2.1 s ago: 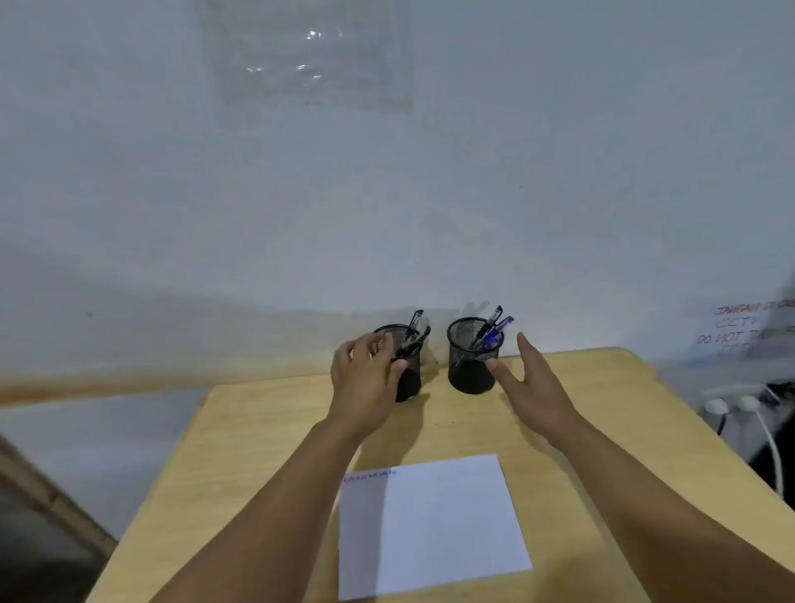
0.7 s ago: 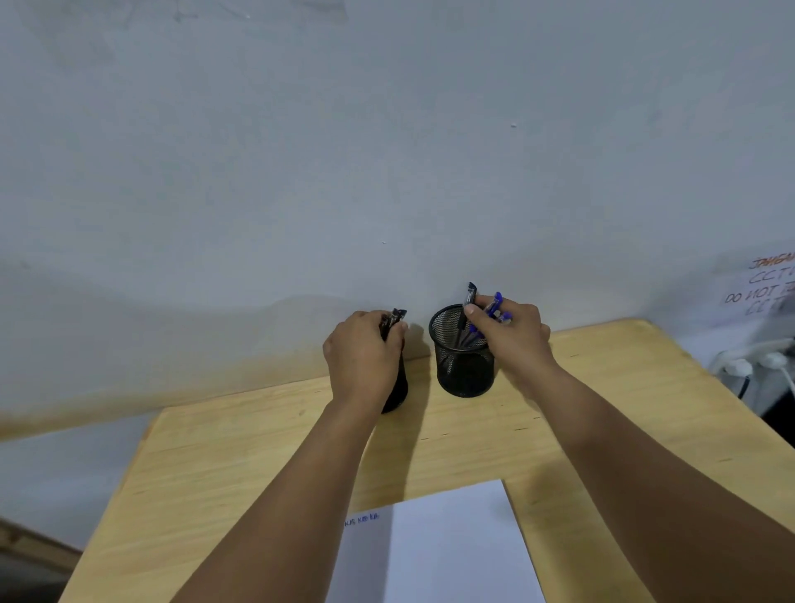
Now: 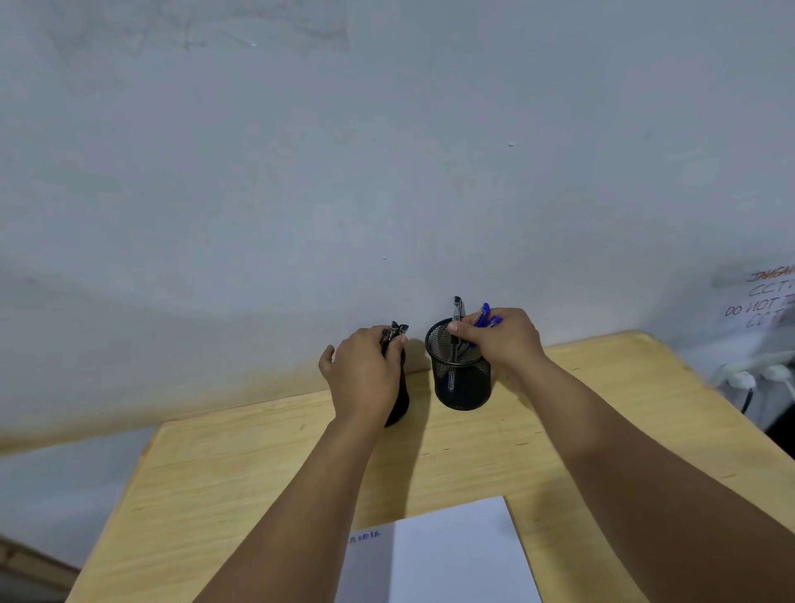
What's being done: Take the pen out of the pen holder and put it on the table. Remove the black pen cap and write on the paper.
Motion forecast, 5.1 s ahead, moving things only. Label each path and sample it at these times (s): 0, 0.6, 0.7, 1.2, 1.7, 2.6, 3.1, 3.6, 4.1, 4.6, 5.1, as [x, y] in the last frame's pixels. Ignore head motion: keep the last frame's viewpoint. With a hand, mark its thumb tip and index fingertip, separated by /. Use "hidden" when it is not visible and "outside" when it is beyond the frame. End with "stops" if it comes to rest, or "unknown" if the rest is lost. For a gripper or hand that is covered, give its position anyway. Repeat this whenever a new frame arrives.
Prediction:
bunch of black pens: [393, 341] [382, 337] [380, 332] [314, 362] outside outside outside stops
black pen: [456, 334] [471, 324] [473, 320] [394, 338] [237, 593] outside outside outside [370, 585] [420, 570] [418, 541]
blue pen: [478, 327] [496, 328] [500, 320] [435, 375] outside outside outside stops
blue pen: [489, 327] [506, 333] [510, 327] [439, 397] outside outside outside stops
black pen cap: [458, 307] [483, 295] [486, 286] [414, 282] [232, 524] outside outside [188, 577] outside outside [338, 598]
blue pen cap: [484, 313] [508, 312] [514, 303] [457, 303] hidden hidden hidden hidden hidden hidden hidden
blue pen cap: [496, 321] [518, 324] [522, 317] [466, 321] [287, 511] outside outside hidden hidden hidden hidden
left hand: [395, 330]/[394, 355] [383, 319]/[390, 337] [380, 312]/[388, 322] [316, 301]/[332, 307] [215, 519]/[213, 542] [206, 595]/[193, 568] outside/[171, 600] [228, 577]/[231, 541] [297, 577]/[308, 567] [342, 577]/[349, 568] [344, 551]/[360, 536]
right hand: [446, 316]/[457, 328] [476, 312]/[472, 312] [479, 303]/[475, 302] [408, 308]/[403, 306] [239, 543]/[256, 545] [214, 584]/outside outside/[219, 584] outside outside/[383, 558] [356, 579]/[350, 562] [357, 545]/[350, 543]

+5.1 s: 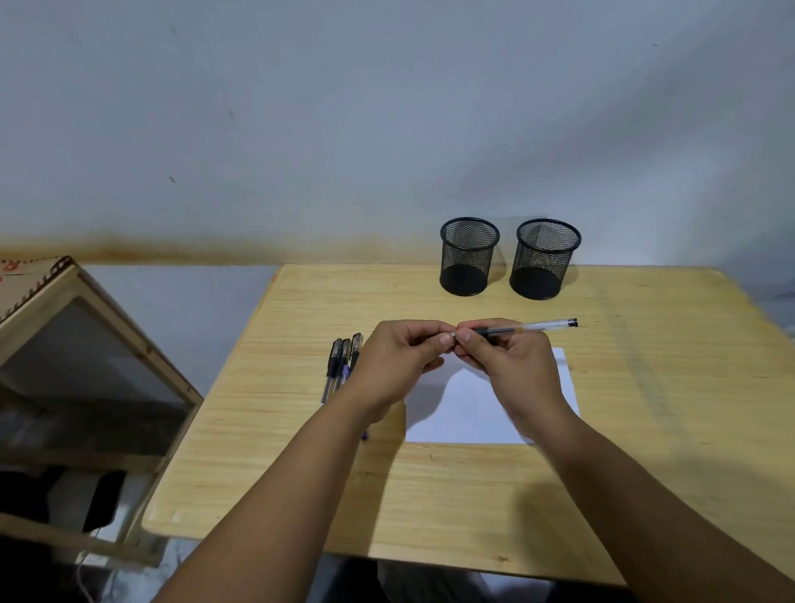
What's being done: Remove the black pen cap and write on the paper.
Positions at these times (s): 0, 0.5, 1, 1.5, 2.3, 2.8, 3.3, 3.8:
black pen: [512, 328] [506, 334] [509, 337] [507, 327] [534, 326] stops
black pen cap: [450, 348] [449, 348] [449, 347] [448, 340] [402, 331] hidden hidden hidden
white sheet of paper: [489, 394] [489, 394] [489, 394] [489, 394] [489, 394] [498, 397] [502, 395] [507, 389]
left hand: [448, 337]/[458, 333] [445, 341]/[455, 336] [443, 344]/[455, 341] [448, 340]/[452, 351] [386, 330]/[398, 320] [408, 334]/[412, 317] [435, 352]/[444, 346] [442, 373]/[443, 349]
right hand: [460, 331]/[457, 327] [457, 338]/[453, 333] [461, 340]/[454, 339] [458, 330]/[452, 333] [488, 325]/[480, 331] [490, 329]/[481, 333] stops

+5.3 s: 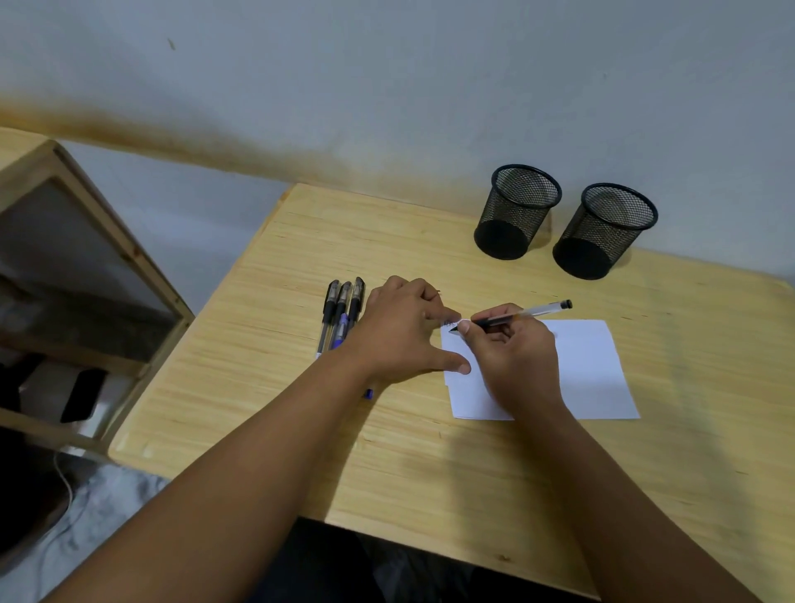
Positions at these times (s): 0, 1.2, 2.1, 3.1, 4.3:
black pen: [512, 317] [511, 317] [513, 317] [570, 322] [603, 293]
left hand: [471, 363]/[463, 314] [472, 362]/[463, 310] [471, 361]/[462, 311] [475, 357]/[467, 306] [480, 295]/[494, 285]
right hand: [464, 321]/[472, 325] [464, 324]/[472, 325] [464, 324]/[475, 323] [508, 315]/[517, 315] [537, 296]/[550, 289]

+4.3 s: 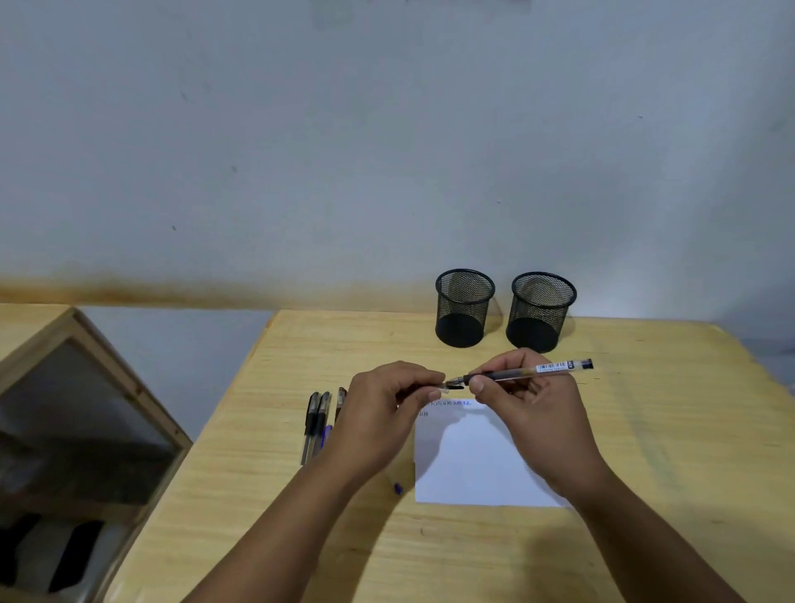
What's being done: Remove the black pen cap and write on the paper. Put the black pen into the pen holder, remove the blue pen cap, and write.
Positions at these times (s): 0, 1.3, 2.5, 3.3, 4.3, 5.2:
black pen: [519, 373] [488, 284] [477, 296] stops
blue pen: [397, 482] [397, 482] [369, 432] [495, 446] [529, 446] [554, 426]
black pen cap: [451, 384] hidden [497, 282] stops
blue pen cap: hidden hidden [355, 404] [449, 439] [382, 397] [389, 411]
left hand: [431, 389]/[441, 377] [460, 320]/[428, 296] [349, 400]/[374, 403] [451, 439]/[462, 428] [388, 394]/[388, 390] [449, 485]/[439, 453]
right hand: [472, 383]/[481, 375] [507, 290]/[497, 290] [376, 442]/[374, 431] [492, 457]/[481, 449] [518, 427]/[510, 403] [507, 426]/[506, 411]

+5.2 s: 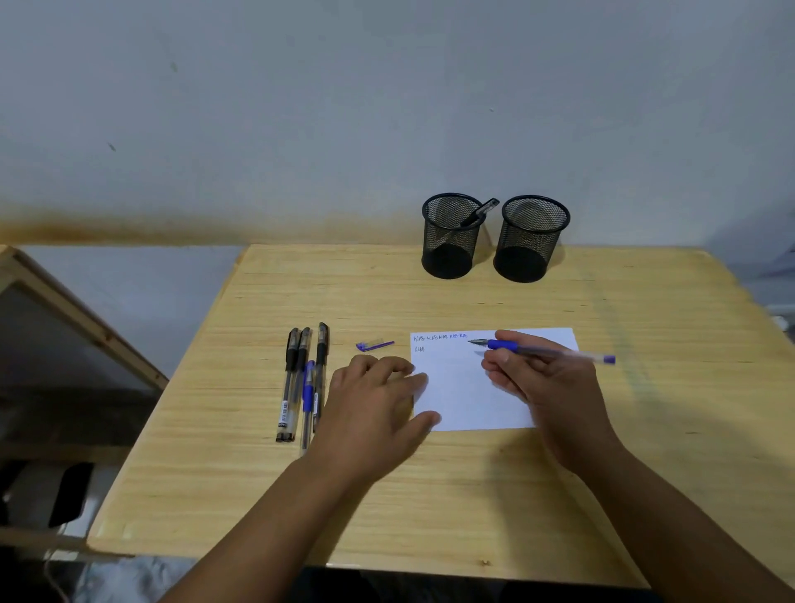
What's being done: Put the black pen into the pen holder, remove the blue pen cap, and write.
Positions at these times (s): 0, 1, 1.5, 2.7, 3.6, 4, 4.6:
blue pen: [543, 352] [489, 327] [485, 328] [489, 325] [505, 324] [535, 310] [546, 331]
left hand: [436, 413]/[426, 384] [445, 413]/[430, 385] [444, 413]/[430, 385] [445, 411]/[430, 379] [446, 414]/[430, 382] [446, 413]/[430, 378] [360, 340]/[364, 341]
right hand: [496, 354]/[495, 339] [444, 335]/[453, 338] [442, 339]/[452, 339] [444, 338]/[457, 337] [457, 332]/[467, 333] [487, 317]/[489, 317] [493, 341]/[498, 341]

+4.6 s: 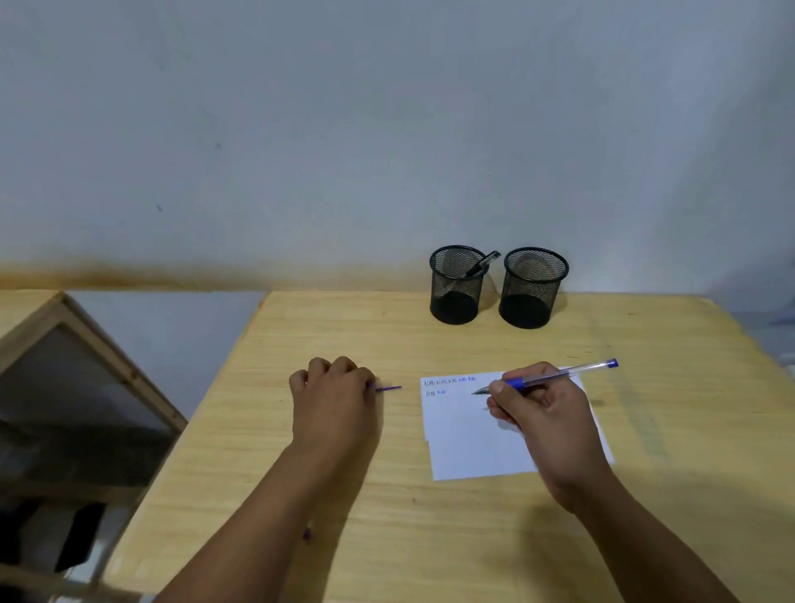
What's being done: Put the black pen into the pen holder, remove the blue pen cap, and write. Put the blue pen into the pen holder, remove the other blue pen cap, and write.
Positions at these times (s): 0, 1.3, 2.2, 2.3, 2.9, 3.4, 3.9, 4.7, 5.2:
blue pen: [545, 377] [520, 368] [470, 271] stops
blue pen: [313, 457] [313, 457] [313, 457] [313, 457] [313, 457] [303, 465] [331, 453] [474, 432] [517, 441]
blue pen cap: [383, 389] [458, 389] hidden hidden [486, 265] stops
blue pen cap: [321, 413] [321, 413] [321, 413] [321, 413] [321, 413] [320, 418] [325, 422] [437, 423] [444, 420]
left hand: [370, 382]/[374, 384] [446, 396]/[454, 384] [462, 287]/[433, 261] [462, 287]/[439, 265] [378, 337]/[383, 323] [311, 416]/[333, 412] [319, 417]/[337, 414] [439, 423]/[446, 413] [436, 419]/[442, 411]
right hand: [495, 385]/[500, 385] [467, 383]/[468, 374] [489, 259]/[476, 266] [479, 260]/[470, 268] [407, 345]/[399, 340] [286, 501]/[317, 487] [353, 485]/[359, 479] [463, 436]/[461, 437] [476, 437]/[483, 445]

